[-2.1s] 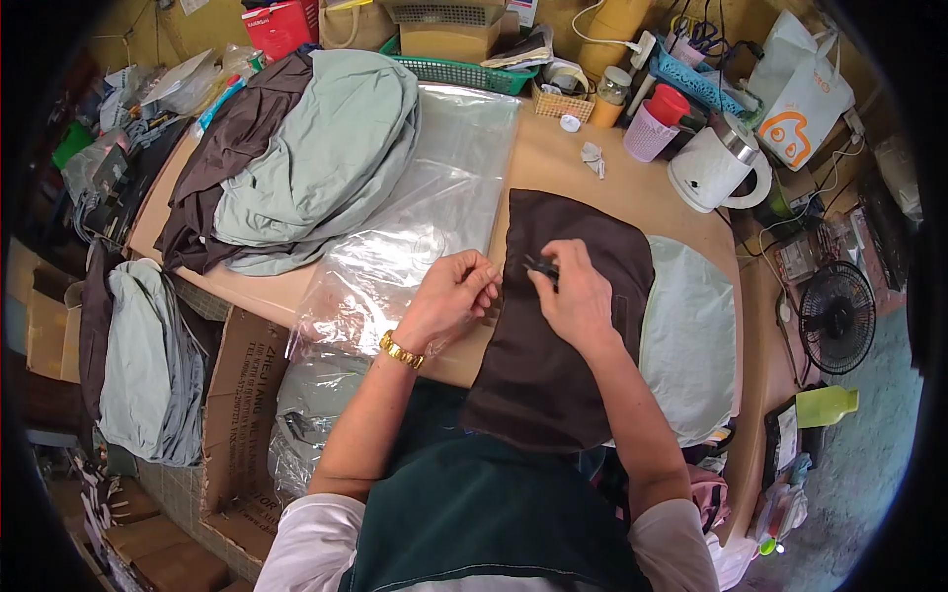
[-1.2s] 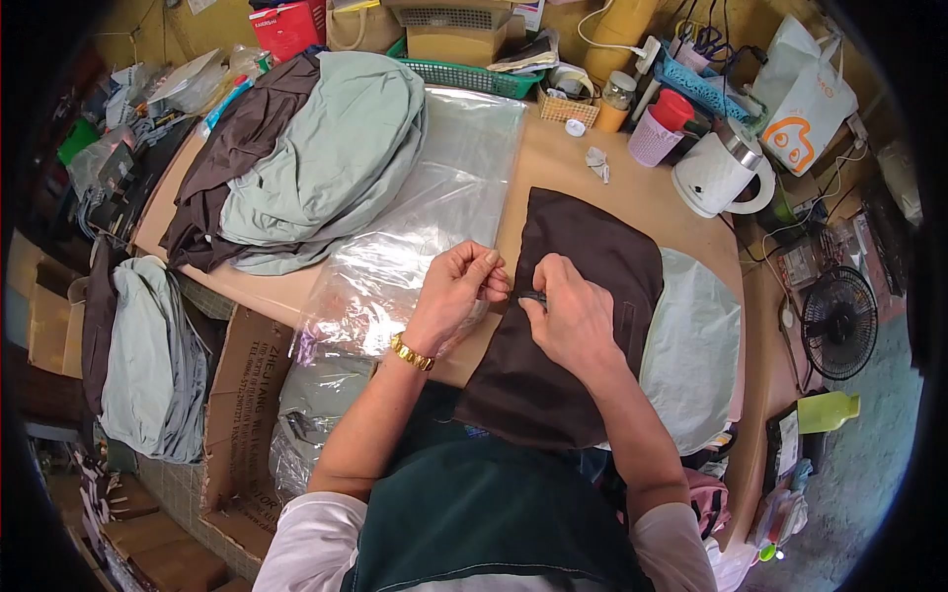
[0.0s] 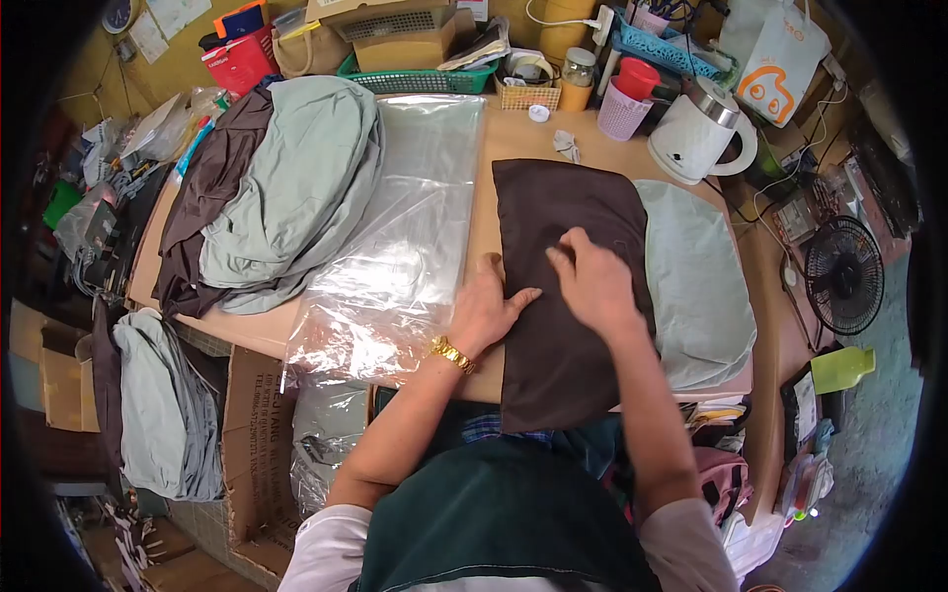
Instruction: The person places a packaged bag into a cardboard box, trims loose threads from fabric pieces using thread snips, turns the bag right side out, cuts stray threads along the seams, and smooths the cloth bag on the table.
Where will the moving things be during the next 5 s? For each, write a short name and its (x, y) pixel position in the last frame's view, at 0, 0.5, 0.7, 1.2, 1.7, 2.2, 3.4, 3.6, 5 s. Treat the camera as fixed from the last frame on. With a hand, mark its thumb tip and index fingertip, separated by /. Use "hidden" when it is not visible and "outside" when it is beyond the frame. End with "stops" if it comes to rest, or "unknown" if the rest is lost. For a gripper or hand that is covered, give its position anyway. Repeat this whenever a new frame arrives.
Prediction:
pale green cloth bag with brown lining: (615, 289) (628, 281) (630, 282) (632, 282) (634, 285) (648, 264) (652, 259) (654, 258) (639, 263)
black thread snips: (566, 253) (578, 276) (580, 274) (587, 274) (588, 274) (609, 232) (580, 289) (609, 264) (538, 324)
left hand: (528, 284)/(497, 262) (440, 248)/(441, 244) (540, 279)/(528, 275) (504, 275)/(508, 281) (235, 257)/(237, 263) (520, 351)/(510, 353) (512, 338)/(503, 348) (502, 354)/(485, 354) (482, 310)/(493, 314)
right hand: (546, 258)/(563, 251) (567, 273)/(578, 273) (571, 269)/(581, 270) (574, 266)/(584, 270) (575, 262)/(584, 267) (599, 218)/(608, 225) (553, 290)/(555, 295) (583, 261)/(584, 273) (536, 332)/(547, 305)

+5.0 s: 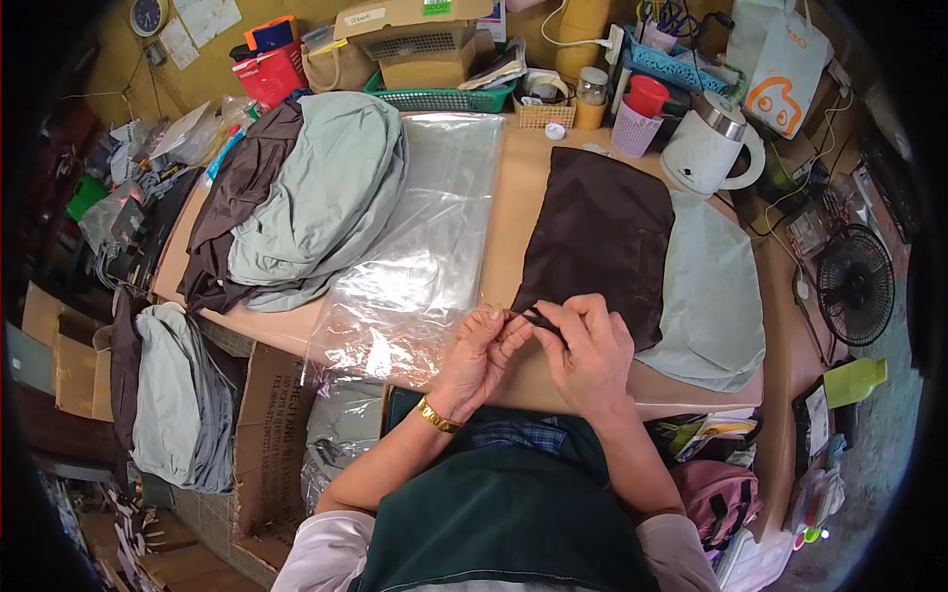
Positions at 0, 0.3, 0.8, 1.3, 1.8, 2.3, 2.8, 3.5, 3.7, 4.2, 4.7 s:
pale green cloth bag with brown lining: (640, 266) (642, 269) (644, 278) (601, 329) (601, 334) (561, 212) (543, 268) (524, 269) (527, 290) (529, 309) (523, 316)
black thread snips: (542, 320) (526, 324) (609, 247) (650, 205) stops
left hand: (493, 311)/(503, 315) (502, 316)/(509, 321) (355, 294)/(348, 273) (452, 433)/(419, 432) (446, 409)/(457, 375) (510, 361)/(520, 274) (578, 407)/(586, 388) (557, 346)/(558, 337) (546, 353)/(547, 343) (515, 329)/(513, 307) (503, 324)/(511, 308)
right hand: (543, 331)/(552, 305) (546, 335)/(540, 315) (567, 359)/(585, 326) (638, 215)/(638, 190) (565, 201)/(564, 185) (740, 204)/(724, 216) (586, 390)/(603, 359) (631, 368)/(633, 329) (572, 330)/(586, 289) (551, 395)/(564, 364) (540, 415)/(544, 385)

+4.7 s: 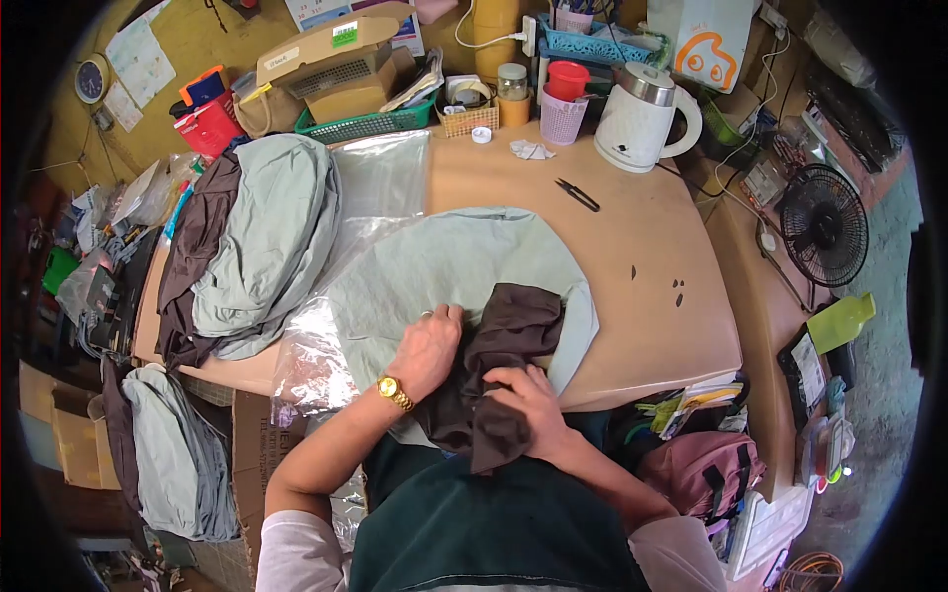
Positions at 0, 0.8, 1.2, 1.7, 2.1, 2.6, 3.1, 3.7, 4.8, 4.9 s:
pale green cloth bag with brown lining: (462, 326) (474, 293) (490, 237) (508, 213) (481, 253) (482, 267) (498, 285) (505, 294) (501, 302) (504, 293)
left hand: (447, 337)/(452, 319) (426, 298)/(440, 283) (462, 320)/(484, 289) (436, 281)/(432, 264) (456, 322)/(421, 293) (454, 341)/(435, 317) (504, 338)/(507, 315) (506, 333)/(512, 318) (317, 507)/(267, 490) (488, 377)/(483, 361)
right hand: (495, 420)/(492, 390) (477, 390)/(480, 355) (505, 242)/(526, 196) (547, 247)/(565, 202) (531, 303)/(549, 279) (520, 286)/(523, 278) (483, 388)/(491, 347) (526, 362)/(524, 339) (540, 305)/(552, 308) (548, 285)/(563, 291)

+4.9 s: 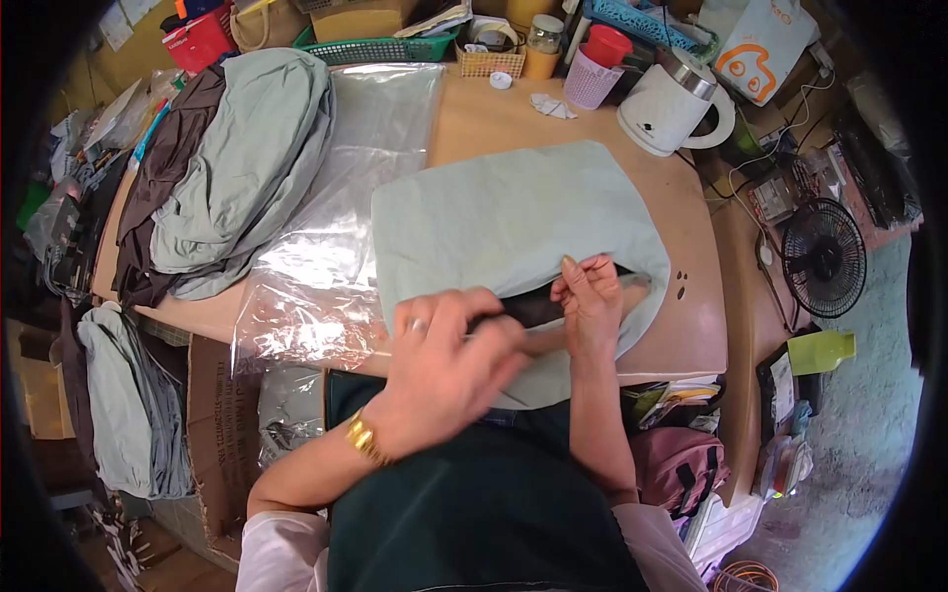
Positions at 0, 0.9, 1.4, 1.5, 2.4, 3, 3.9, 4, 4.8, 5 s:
pale green cloth bag with brown lining: (515, 255) (498, 246) (500, 241) (499, 242) (501, 245) (488, 266) (482, 264) (484, 264) (470, 255) (466, 257)
left hand: (503, 355)/(505, 339) (420, 308)/(421, 296) (506, 283)/(514, 271) (503, 288)/(512, 276) (529, 341)/(532, 327) (566, 333)/(541, 312) (575, 314)/(569, 309) (557, 306)/(548, 308) (552, 313)/(556, 301) (543, 308)/(540, 307)
right hand: (567, 255)/(582, 263) (546, 266)/(549, 260) (548, 274)/(547, 264) (547, 278)/(545, 266) (629, 275)/(642, 268) (611, 277)/(602, 314) (584, 290)/(581, 332) (587, 288)/(587, 329) (565, 301)/(569, 324) (559, 301)/(567, 322)

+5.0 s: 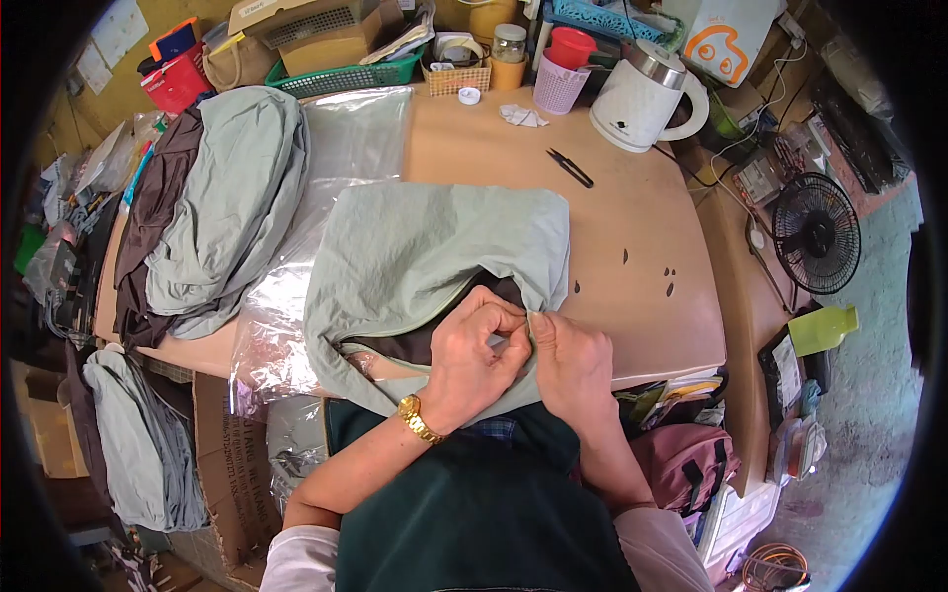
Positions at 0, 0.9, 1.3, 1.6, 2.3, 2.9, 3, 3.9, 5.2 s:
black thread snips: (570, 167) (570, 167) (570, 167) (570, 167) (570, 167) (609, 198) (604, 244) (529, 325) (594, 330)
left hand: (518, 325)/(515, 323) (518, 334)/(495, 288) (521, 335)/(499, 290) (528, 341)/(510, 300) (517, 332)/(511, 288) (525, 339)/(517, 292) (528, 336)/(520, 290) (528, 344)/(523, 297) (518, 333)/(515, 296)
right hand: (533, 316)/(544, 336) (542, 318)/(554, 307) (544, 326)/(550, 317) (541, 320)/(552, 319) (591, 216)/(599, 199) (610, 191)/(599, 177) (604, 250)/(596, 224) (559, 330)/(543, 306) (553, 326)/(548, 324)

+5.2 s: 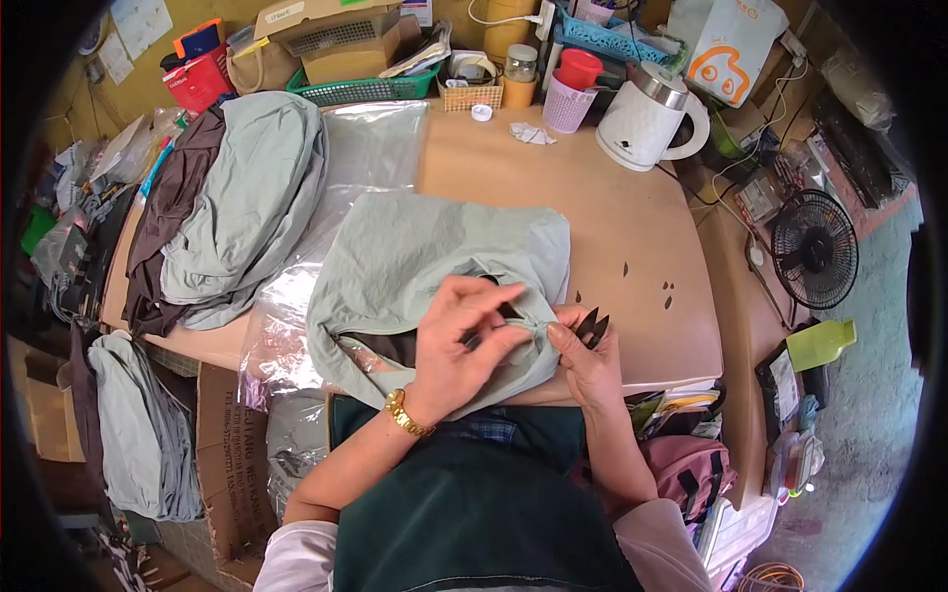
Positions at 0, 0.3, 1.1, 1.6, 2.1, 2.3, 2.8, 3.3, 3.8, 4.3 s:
pale green cloth bag with brown lining: (437, 284) (436, 283) (440, 288) (436, 286) (457, 279) (463, 278) (452, 263) (457, 261) (452, 274) (469, 279)
black thread snips: (591, 330) (586, 337) (535, 331) (516, 319) (489, 347) (427, 318) (475, 327) (433, 368) (566, 266) (637, 231)
left hand: (520, 331)/(519, 295) (526, 335)/(528, 320) (503, 323)/(503, 328) (504, 314)/(503, 317) (399, 363)/(362, 350) (393, 351)/(364, 329) (414, 376)/(398, 349) (427, 373)/(415, 352) (384, 386)/(375, 375) (340, 236)/(320, 218)
right hand: (553, 327)/(549, 325) (543, 336)/(543, 334) (552, 356)/(558, 326) (550, 332)/(548, 302) (481, 351)/(486, 338) (429, 320)/(438, 312) (459, 330)/(476, 308) (453, 364)/(444, 351) (574, 275)/(574, 256) (616, 229)/(622, 234)

